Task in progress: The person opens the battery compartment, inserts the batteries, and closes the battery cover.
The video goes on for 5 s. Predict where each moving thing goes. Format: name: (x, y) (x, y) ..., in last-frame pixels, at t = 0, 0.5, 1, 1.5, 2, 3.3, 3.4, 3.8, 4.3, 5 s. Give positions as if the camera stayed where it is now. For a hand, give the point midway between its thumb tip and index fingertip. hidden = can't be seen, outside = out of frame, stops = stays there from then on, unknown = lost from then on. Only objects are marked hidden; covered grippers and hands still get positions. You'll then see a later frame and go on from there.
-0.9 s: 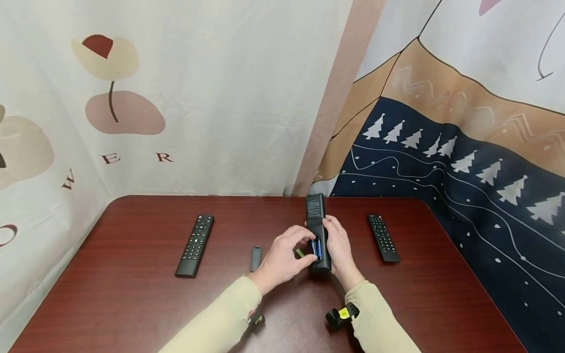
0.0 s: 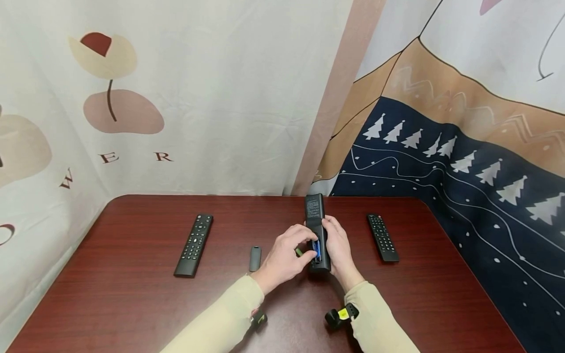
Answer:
left hand: (310, 247) (308, 243) (306, 241) (308, 244) (309, 246) (310, 245) (310, 244) (310, 244) (306, 243) (298, 246)

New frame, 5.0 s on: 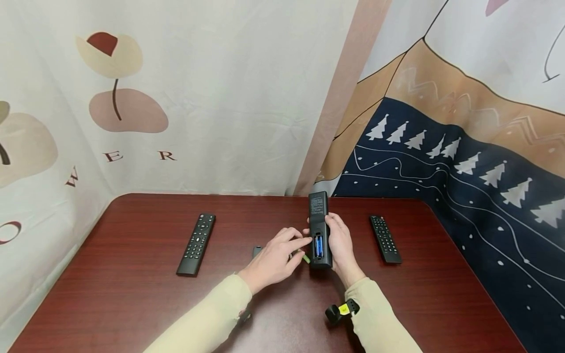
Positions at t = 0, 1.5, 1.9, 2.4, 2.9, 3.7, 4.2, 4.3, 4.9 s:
narrow black battery cover: (257, 254) (257, 254) (257, 254) (257, 259) (258, 258) (268, 250) (275, 247) (277, 247) (284, 245)
left hand: (300, 246) (265, 251) (260, 255) (256, 258) (257, 257) (266, 250) (272, 247) (273, 247) (282, 245)

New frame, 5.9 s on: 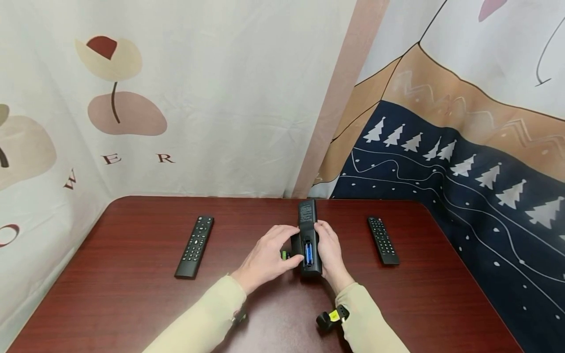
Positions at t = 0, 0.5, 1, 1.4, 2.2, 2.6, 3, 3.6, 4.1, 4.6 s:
narrow black battery cover: (297, 244) (301, 246) (305, 247) (306, 248) (307, 250) stops
left hand: (294, 244) (297, 246) (301, 248) (302, 249) (302, 248) (303, 250) stops

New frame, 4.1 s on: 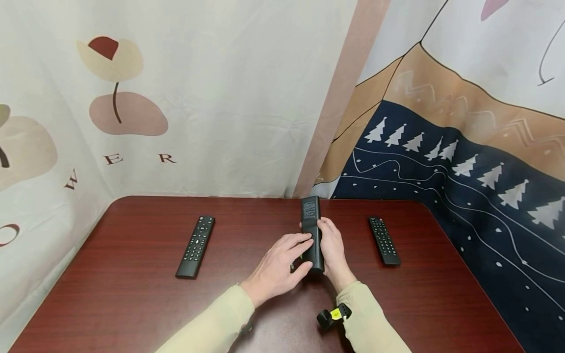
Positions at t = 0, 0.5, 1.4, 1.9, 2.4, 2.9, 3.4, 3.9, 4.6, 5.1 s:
black remote with white buttons: (312, 234) (313, 235) (315, 238) (321, 238) (327, 238) (334, 239) (341, 239) (347, 239) (350, 240) (352, 243)
narrow black battery cover: (312, 249) (312, 249) (314, 252) (320, 254) (326, 254) (333, 254) hidden hidden hidden hidden
left hand: (305, 252) (305, 253) (298, 254) (290, 253) (277, 248) (261, 244) (245, 240) (232, 238) (217, 236) (207, 232)
right hand: (307, 219) (307, 219) (309, 221) (313, 222) (319, 223) (324, 224) (330, 226) (336, 226) (340, 228) (342, 231)

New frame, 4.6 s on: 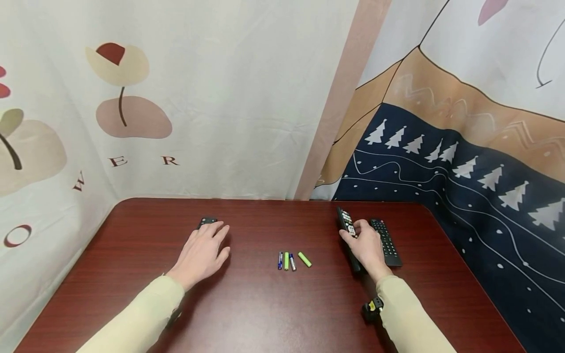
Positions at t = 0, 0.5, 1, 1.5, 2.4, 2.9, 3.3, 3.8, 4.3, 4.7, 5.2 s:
long black remote with dark buttons: (199, 248) (199, 248) (199, 248) (198, 250) (200, 248) (206, 246) (214, 244) (225, 239) (233, 235) (241, 232) (248, 230)
left hand: (219, 237) (209, 233) (206, 231) (203, 233) (202, 233) (207, 232) (212, 229) (222, 224) (229, 219) (235, 216) (242, 213)
right hand: (341, 229) (343, 232) (345, 236) (345, 237) (344, 234) (339, 230) (336, 230) (329, 230) (322, 227) (316, 227) (303, 230)

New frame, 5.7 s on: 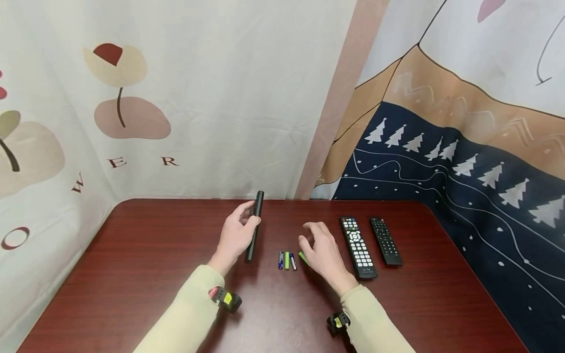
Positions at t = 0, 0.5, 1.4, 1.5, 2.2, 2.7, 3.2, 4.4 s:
long black remote with dark buttons: (255, 227) (263, 226) (272, 225) (272, 226) (270, 227) stops
left hand: (249, 209) (256, 210) (261, 210) (261, 209) (259, 208) (256, 209) stops
right hand: (294, 232) (280, 237) (266, 245) (266, 246) (265, 249) (264, 248) (265, 248) (269, 249)

